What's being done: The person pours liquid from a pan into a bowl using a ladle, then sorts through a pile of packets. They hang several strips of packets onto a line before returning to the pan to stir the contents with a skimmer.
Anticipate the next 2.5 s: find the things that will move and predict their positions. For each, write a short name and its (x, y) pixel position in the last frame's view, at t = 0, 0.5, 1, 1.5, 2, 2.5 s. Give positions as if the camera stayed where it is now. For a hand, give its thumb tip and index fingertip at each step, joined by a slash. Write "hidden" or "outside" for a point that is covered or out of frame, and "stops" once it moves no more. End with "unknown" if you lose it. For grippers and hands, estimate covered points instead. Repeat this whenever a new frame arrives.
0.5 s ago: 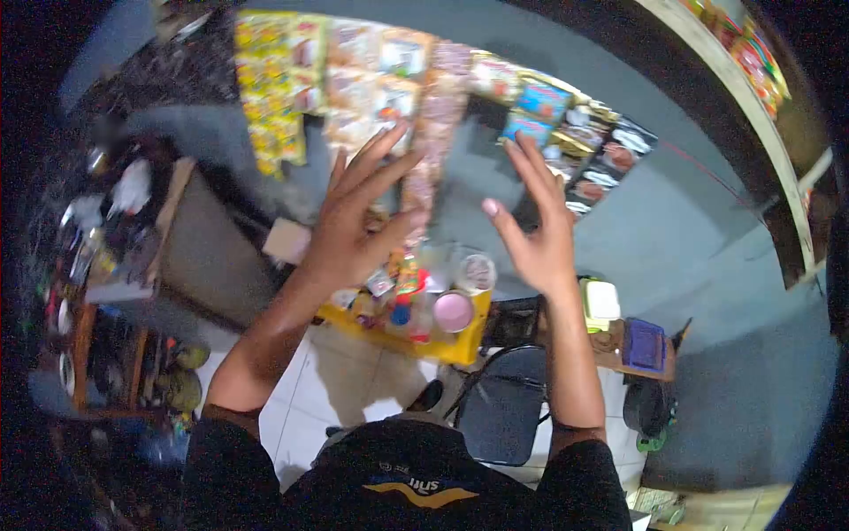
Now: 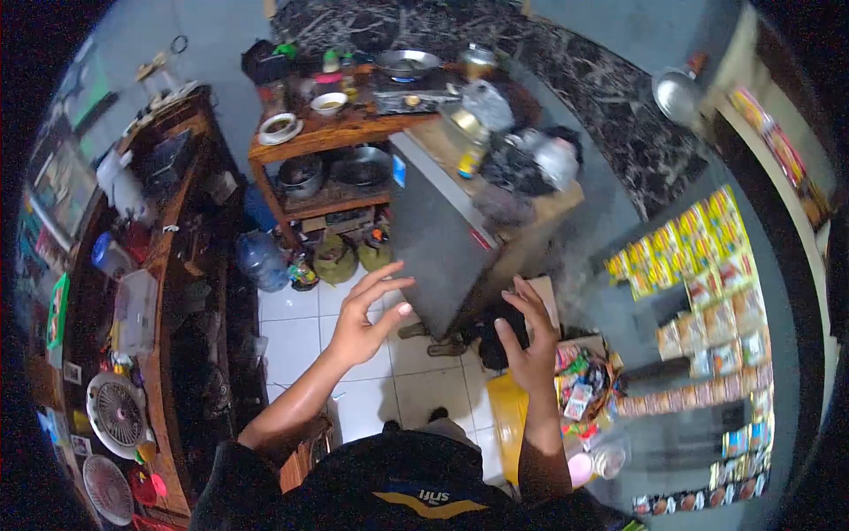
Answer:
metal skimmer with dark handle: (410, 70) (410, 70) (410, 70) (412, 63) (426, 62) (432, 75)
left hand: (408, 308)/(409, 283) (313, 179)/(311, 173) (305, 103)/(304, 100) (340, 53)/(339, 50) (359, 49)/(359, 45) (361, 45)/(362, 42)
right hand: (500, 321)/(508, 297) (400, 142)/(406, 129) (396, 67)/(411, 59) (419, 76)/(424, 60) (436, 61)/(441, 55) (437, 70)/(445, 74)

